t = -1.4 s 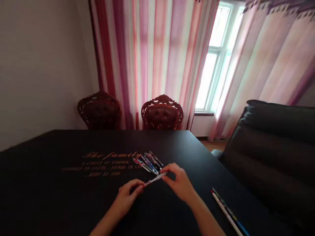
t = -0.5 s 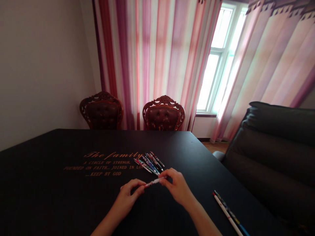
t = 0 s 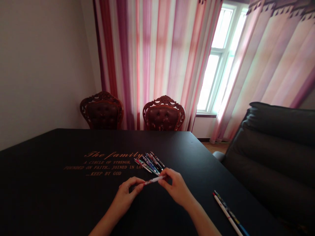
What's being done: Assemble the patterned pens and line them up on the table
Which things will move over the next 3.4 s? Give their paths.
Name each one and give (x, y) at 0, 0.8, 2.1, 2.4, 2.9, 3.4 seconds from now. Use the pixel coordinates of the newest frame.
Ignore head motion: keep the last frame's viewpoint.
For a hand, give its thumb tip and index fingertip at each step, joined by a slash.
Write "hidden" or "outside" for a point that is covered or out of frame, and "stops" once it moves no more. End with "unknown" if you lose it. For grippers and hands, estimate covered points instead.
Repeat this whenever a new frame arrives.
white patterned pen: (150, 182) (148, 183) (147, 176) (147, 178) (146, 178) (148, 171)
left hand: (144, 184)/(147, 184) (144, 184)/(146, 185) (132, 172)/(139, 173) (135, 175)/(138, 178) (133, 174)/(136, 177) (128, 170)/(137, 176)

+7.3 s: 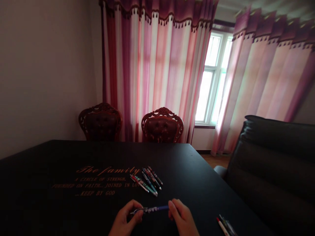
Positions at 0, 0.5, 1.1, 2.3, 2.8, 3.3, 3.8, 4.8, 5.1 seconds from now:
blue patterned pen: (149, 210) (148, 208) (147, 207) (144, 209) (137, 206) (138, 214) (141, 219) (141, 222) hidden
blue pen grip section: (163, 208) (162, 207) (161, 206) (162, 212) (177, 206) (175, 210) (163, 219) (158, 220) (157, 225)
thin pen refill: hidden hidden hidden hidden (164, 212) (160, 219) hidden hidden hidden
left hand: (145, 210)/(143, 216) (143, 206)/(141, 214) (143, 205)/(140, 213) (143, 207)/(140, 212) (137, 204)/(135, 208) (139, 216)/(140, 216) (141, 227)/(142, 222) (151, 227)/(152, 222) (153, 231)/(156, 223)
right hand: (169, 200)/(170, 218) (169, 202)/(166, 218) (166, 207)/(166, 214) (166, 211)/(164, 212) (176, 203)/(176, 207) (173, 207)/(173, 211) (166, 223)/(163, 217) (162, 221)/(162, 216) (161, 229)/(160, 221)

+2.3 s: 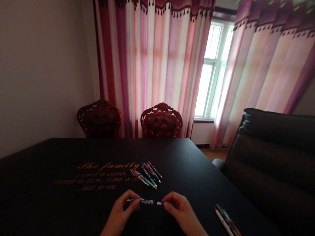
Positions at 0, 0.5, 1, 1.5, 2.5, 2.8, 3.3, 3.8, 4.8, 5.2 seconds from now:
blue patterned pen: (144, 201) (136, 199) (138, 206) (140, 211) (141, 214) hidden hidden hidden hidden hidden
blue pen grip section: (161, 204) (175, 198) (174, 201) (162, 210) (157, 211) (156, 215) (152, 228) (151, 225) (148, 219) (148, 215)
thin pen refill: hidden (163, 203) (159, 210) hidden hidden hidden hidden hidden hidden hidden
left hand: (142, 199)/(139, 204) (136, 197)/(134, 201) (139, 208)/(139, 208) (141, 218)/(142, 213) (150, 218)/(151, 213) (151, 221)/(155, 213) (148, 227)/(156, 223) (150, 232)/(153, 229) (152, 222)/(151, 217) (154, 226)/(152, 228)
right hand: (165, 203)/(163, 203) (175, 195)/(174, 199) (172, 198)/(172, 202) (165, 214)/(162, 208) (161, 212)/(161, 208) (159, 219)/(159, 212) (157, 231)/(158, 223) (156, 235)/(157, 226) (154, 213)/(159, 233) (154, 214)/(161, 234)

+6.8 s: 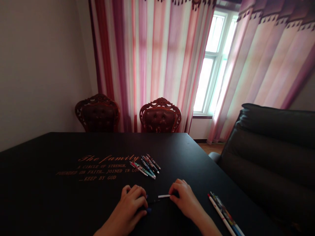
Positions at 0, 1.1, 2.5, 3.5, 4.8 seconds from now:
blue patterned pen: hidden hidden (143, 198) (141, 199) (141, 191)
blue pen grip section: (148, 210) (149, 198) (166, 184) (165, 188) (167, 185)
thin pen refill: (155, 201) (155, 201) (155, 201) (156, 191) (153, 187)
left hand: (143, 210)/(148, 209) (146, 200)/(146, 199) (138, 205)/(141, 205) (139, 196)/(139, 199) (137, 195)/(137, 195)
right hand: (173, 196)/(170, 194) (163, 193)/(162, 194) (171, 184)/(171, 184) (169, 188)/(168, 187) (170, 184)/(171, 184)

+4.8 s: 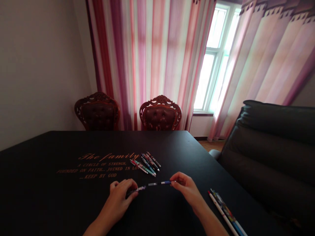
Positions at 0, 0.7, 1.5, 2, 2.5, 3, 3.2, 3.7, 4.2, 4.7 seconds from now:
blue patterned pen: (141, 189) (147, 195) (147, 193) (147, 193) (148, 193) (148, 194) (148, 194) (147, 182) (146, 185) (192, 172)
blue pen grip section: (167, 182) (159, 191) (159, 191) (158, 190) (158, 190) (158, 193) (158, 193) (160, 183) (157, 188) (201, 180)
left hand: (137, 193)/(137, 192) (143, 199)/(144, 199) (144, 198)/(144, 199) (144, 196)/(144, 196) (144, 196)/(144, 197) (142, 197)/(145, 198) (142, 197)/(146, 201) (133, 176)/(141, 179) (134, 177)/(139, 180) (137, 179)/(141, 184)
right hand: (171, 182)/(171, 181) (164, 192)/(163, 188) (163, 188)/(164, 192) (162, 187)/(164, 195) (163, 186)/(164, 198) (162, 185)/(166, 204) (162, 183)/(165, 205) (164, 183)/(163, 186) (161, 190)/(160, 191) (200, 180)/(198, 180)

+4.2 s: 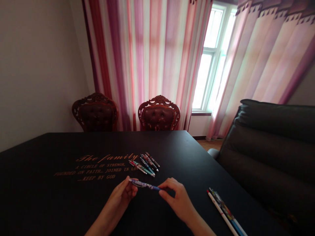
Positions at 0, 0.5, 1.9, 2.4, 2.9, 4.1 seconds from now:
blue patterned pen: (145, 186) (192, 173) (247, 226) stops
blue pen grip section: (156, 189) (200, 179) (250, 233) (250, 233) hidden hidden
left hand: (134, 177)/(139, 181) (136, 180)/(141, 185) (144, 189)/(147, 196) (144, 187)/(147, 194) (144, 187)/(147, 194) (144, 186)/(146, 192)
right hand: (160, 191)/(159, 192) (199, 180)/(197, 180) unknown

